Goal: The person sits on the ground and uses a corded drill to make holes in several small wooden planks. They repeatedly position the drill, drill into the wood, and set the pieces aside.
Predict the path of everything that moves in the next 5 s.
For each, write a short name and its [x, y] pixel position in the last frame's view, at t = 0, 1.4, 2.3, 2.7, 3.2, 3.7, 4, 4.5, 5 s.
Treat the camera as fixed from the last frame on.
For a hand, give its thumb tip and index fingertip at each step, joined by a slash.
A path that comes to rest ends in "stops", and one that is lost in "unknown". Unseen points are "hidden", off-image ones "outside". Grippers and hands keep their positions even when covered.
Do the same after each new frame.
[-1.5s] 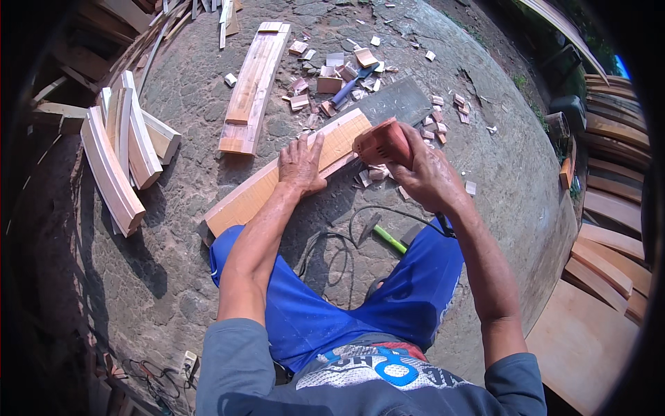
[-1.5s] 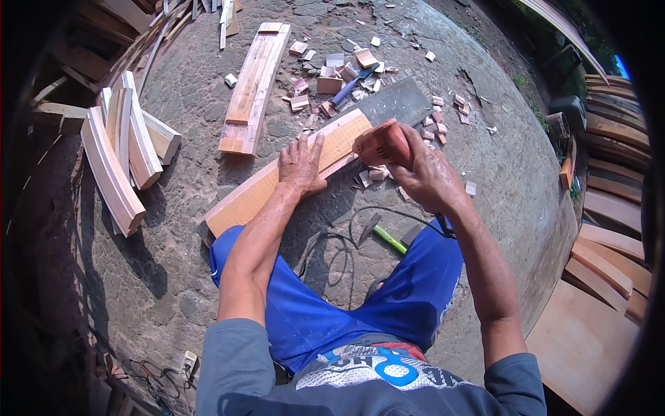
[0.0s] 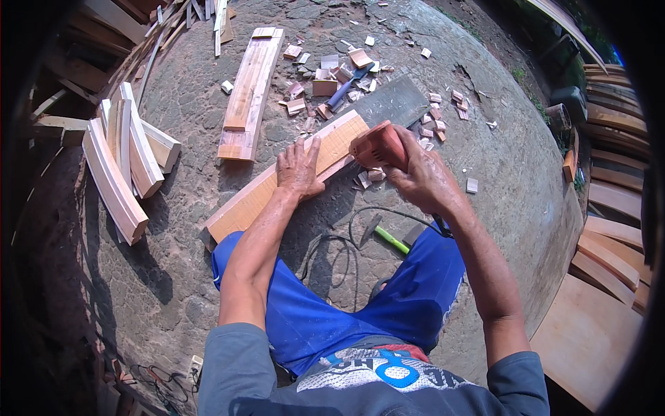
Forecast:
red corded drill: [379, 147] [379, 148] [379, 146] [380, 146] [393, 141] [427, 140] [420, 132] [428, 130] [427, 134]
tan-faced wooden plank: [288, 177] [288, 177] [286, 173] [287, 172] [284, 174] [287, 171] [260, 176] [143, 144] [125, 141]
left hand: [314, 184]/[315, 137] [315, 186]/[313, 136] [317, 183]/[313, 135] [318, 183]/[314, 133] [316, 186]/[309, 137] [296, 196]/[297, 144] [277, 200]/[261, 146] [159, 140]/[125, 113] [260, 148]/[227, 129]
right hand: [389, 172]/[395, 128] [389, 172]/[393, 129] [386, 169]/[393, 126] [387, 171]/[397, 125] [404, 169]/[414, 117] [428, 153]/[443, 127] [421, 144]/[437, 119] [435, 145]/[447, 122] [433, 148]/[444, 128]

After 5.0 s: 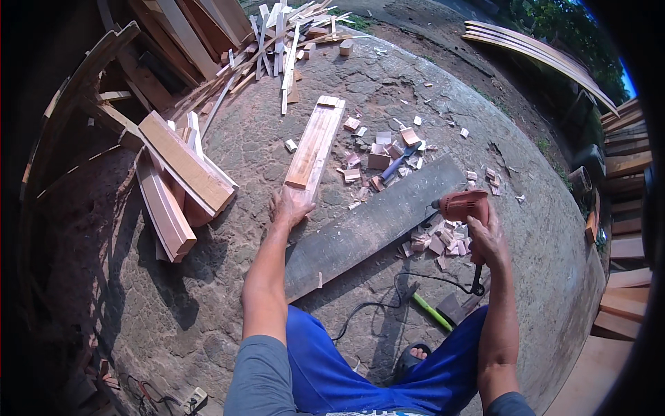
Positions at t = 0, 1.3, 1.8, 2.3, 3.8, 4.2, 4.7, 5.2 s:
red corded drill: [464, 207] [464, 205] [449, 199] [454, 203] [458, 199] [459, 200] [463, 202] [452, 215]
pinkish notched wooden plank: [314, 152] [306, 177] [313, 235] [315, 236] [338, 232] [343, 235] [335, 234] [328, 246]
left hand: [312, 208]/[283, 185] [286, 213]/[275, 210] [290, 311]/[283, 292] [311, 261]/[296, 211] [348, 240]/[359, 203] [354, 244]/[362, 207] [350, 237]/[364, 206] [366, 243]/[376, 224]
right hand: [470, 219]/[479, 201] [465, 217]/[479, 195] [448, 217]/[462, 190] [449, 217]/[461, 200] [456, 215]/[468, 198] [459, 217]/[470, 200] [463, 219]/[470, 204] [457, 236]/[463, 203]

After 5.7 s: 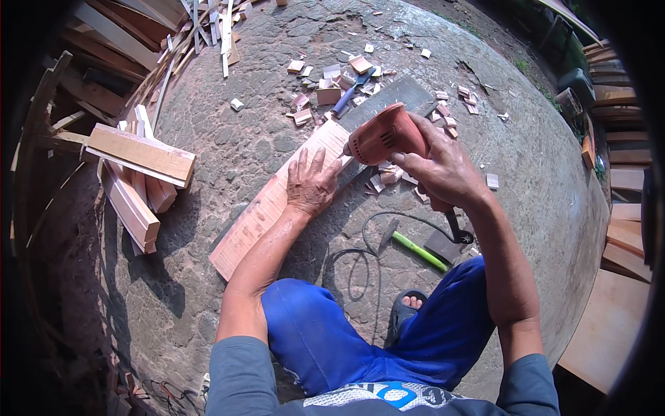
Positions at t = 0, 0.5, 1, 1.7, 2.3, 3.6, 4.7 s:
red corded drill: [388, 136] [383, 138] [374, 131] [359, 133] [357, 137] [356, 146] [358, 148]
left hand: [332, 180]/[339, 162] [332, 182]/[338, 161] [323, 197]/[299, 148] [326, 198]/[303, 150] stops
right hand: [395, 160]/[400, 117] [391, 163]/[396, 121] [379, 151]/[384, 114] [374, 152]/[373, 116] [369, 156]/[369, 118] [372, 169]/[369, 123] [373, 170]/[370, 128]

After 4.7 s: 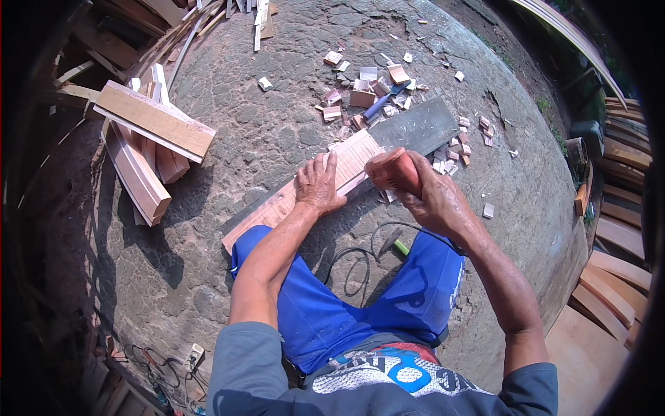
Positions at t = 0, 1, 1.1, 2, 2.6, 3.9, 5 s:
red corded drill: [393, 172] [392, 172] [391, 172] [390, 171] [390, 172] [451, 184] [473, 204]
pinkish notched wooden plank: [304, 191] [306, 189] [305, 190] [305, 190] [303, 190] [326, 180] [314, 198]
left hand: [337, 196]/[331, 152] [336, 197]/[329, 153] [335, 197]/[328, 153] [336, 197]/[328, 152] [336, 197]/[325, 151] [328, 185]/[304, 171] [350, 192]/[372, 177]
right hand: [402, 196]/[407, 156] [398, 196]/[408, 158] [397, 196]/[408, 158] [395, 196]/[406, 158] [392, 195]/[403, 159] [449, 204]/[472, 173] [470, 230]/[490, 207]

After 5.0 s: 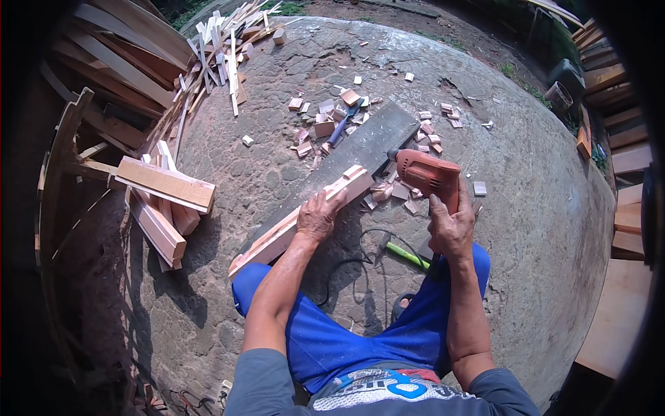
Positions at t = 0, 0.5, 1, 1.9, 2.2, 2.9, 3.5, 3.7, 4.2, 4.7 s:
red corded drill: [429, 175] [427, 176] [421, 179] [384, 174] [376, 174] [374, 175] [329, 131] [321, 131] stops
pinkish notched wooden plank: [300, 222] [297, 218] [295, 207] [300, 213] stops
left hand: [333, 209]/[346, 190] [331, 208]/[348, 190] [319, 186]/[324, 159] [348, 208]/[334, 171] [349, 208]/[335, 171] [348, 209]/[333, 168] [332, 220]/[311, 178] stops
right hand: [433, 199]/[452, 172] [430, 200]/[450, 172] [426, 203]/[446, 173] [391, 196]/[407, 164] [382, 194]/[399, 161] [382, 194]/[395, 160] [332, 141]/[339, 126] [326, 139]/[337, 127] stops

